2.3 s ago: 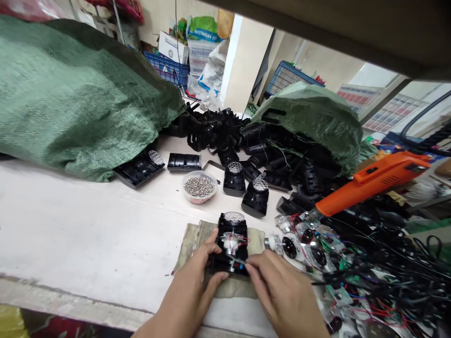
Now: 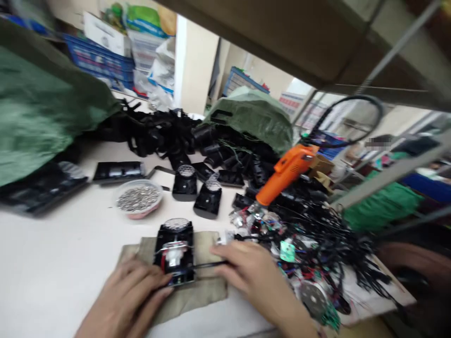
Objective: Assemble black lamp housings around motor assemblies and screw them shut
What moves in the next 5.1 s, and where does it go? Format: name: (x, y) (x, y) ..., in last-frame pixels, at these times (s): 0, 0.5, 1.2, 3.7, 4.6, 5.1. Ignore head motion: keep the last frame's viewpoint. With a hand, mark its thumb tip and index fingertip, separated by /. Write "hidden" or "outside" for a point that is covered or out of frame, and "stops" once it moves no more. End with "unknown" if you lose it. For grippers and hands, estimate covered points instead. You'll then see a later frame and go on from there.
black lamp housing with motor and cord: (175, 253) (186, 253) (191, 254) (186, 261) (186, 261) (189, 273)
black housing cover half: hidden hidden hidden (191, 194) (183, 239) (176, 271)
right hand: (209, 275)/(203, 261) (202, 261)/(197, 275) (214, 263)/(206, 268) (200, 174)/(199, 166) unknown

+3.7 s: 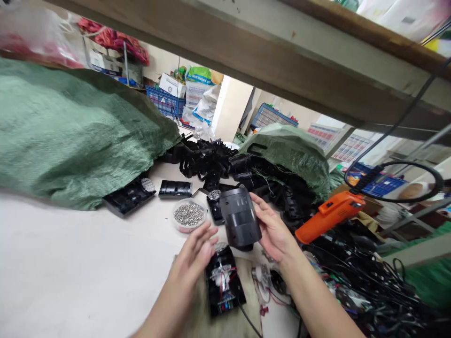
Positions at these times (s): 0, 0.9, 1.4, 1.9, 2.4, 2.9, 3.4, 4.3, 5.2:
black lamp housing with motor and cord: (223, 282) (223, 282) (223, 297) (226, 300) (224, 307) (221, 305) (220, 302) (212, 292) (250, 305)
black housing cover half: (240, 218) (235, 260) (231, 289) (235, 291) (234, 292) (232, 293) (232, 292) (227, 283) (256, 300)
left hand: (210, 240)/(212, 225) (184, 243)/(200, 239) (233, 281)/(215, 244) (238, 268)/(223, 245) (237, 260)/(220, 245) (236, 259)/(216, 244) (238, 259)/(215, 244) (230, 254)/(227, 253) outside/(249, 269)

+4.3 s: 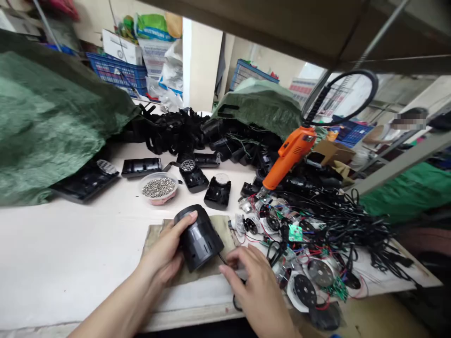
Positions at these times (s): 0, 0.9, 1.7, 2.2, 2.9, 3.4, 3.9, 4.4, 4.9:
black lamp housing with motor and cord: (190, 248) (220, 249) (195, 253) (196, 249) stops
black housing cover half: (199, 238) (224, 243) (200, 247) (197, 245) (197, 245) (196, 244) stops
left hand: (198, 213)/(196, 213) (223, 269)/(213, 221) (188, 241)/(177, 222) (164, 186)/(160, 184) (174, 207)/(174, 212) (182, 222)/(184, 226) (177, 226)/(182, 227) (163, 187)/(162, 188) (157, 185)/(161, 187)
right hand: (228, 262)/(228, 261) (261, 253)/(245, 215) (177, 207)/(186, 219) (161, 180)/(166, 177) (213, 218)/(213, 223) (216, 237)/(207, 222) (216, 240)/(205, 221) (164, 189)/(167, 188) (173, 179)/(172, 181)

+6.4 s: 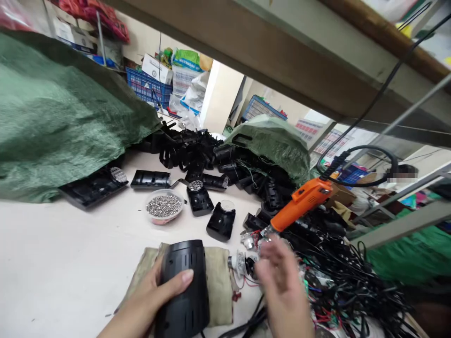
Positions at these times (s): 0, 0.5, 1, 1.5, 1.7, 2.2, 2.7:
black lamp housing with motor and cord: (181, 293) (195, 294) (200, 292) (198, 296) (193, 299) (193, 305) (189, 296)
black housing cover half: (183, 287) (195, 289) (200, 285) (198, 289) (194, 294) (194, 300) (190, 290)
orange electric screwdriver: (300, 205) (315, 247) (248, 267) (253, 258) (287, 270) (289, 260) (299, 324)
left hand: (191, 261)/(188, 248) (202, 283)/(187, 246) (206, 288)/(194, 247) (203, 287)/(196, 255) (202, 279)/(192, 250) (204, 277)/(193, 250) (203, 267)/(194, 252)
right hand: (259, 256)/(267, 236) (316, 247)/(317, 228) (243, 260)/(222, 260) (238, 252)/(234, 240) (283, 270)/(270, 244) (260, 250)/(255, 247) (297, 311)/(270, 294)

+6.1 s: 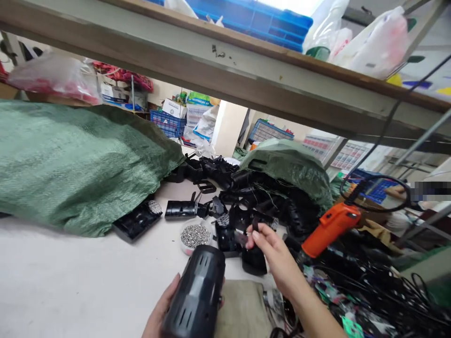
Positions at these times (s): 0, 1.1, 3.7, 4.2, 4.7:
black lamp housing with motor and cord: hidden (227, 303) hidden hidden (213, 299)
black housing cover half: hidden (228, 298) hidden hidden (213, 295)
orange electric screwdriver: (330, 229) (330, 229) (330, 229) (330, 229) (393, 254)
black U-shaped bracket: (247, 232) (246, 304) hidden hidden (239, 297)
right hand: (252, 229)/(248, 229) (240, 309)/(229, 299) (348, 290)/(385, 280) (324, 241)/(350, 229) (356, 249)/(367, 241)

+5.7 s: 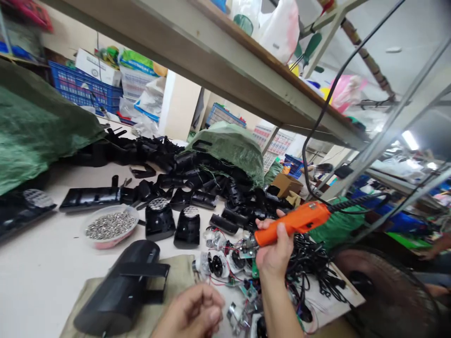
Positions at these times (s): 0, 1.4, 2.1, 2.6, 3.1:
black lamp housing with motor and cord: (118, 289) (118, 289) (118, 289) (118, 289) (139, 289)
black housing cover half: (119, 285) (119, 285) (119, 285) (119, 285) (140, 284)
orange electric screwdriver: (291, 224) (270, 279) (253, 269) (269, 265) (122, 219)
black U-shaped bracket: (151, 279) (151, 279) (151, 279) (151, 279) (165, 284)
left hand: (224, 307)/(223, 308) (184, 313)/(191, 291) (179, 317)/(187, 284) (84, 311)/(75, 261) (145, 298)/(147, 260)
right hand: (282, 225)/(281, 213) (301, 291)/(262, 252) (285, 280)/(248, 246) (305, 278)/(267, 244) (220, 206)/(194, 189)

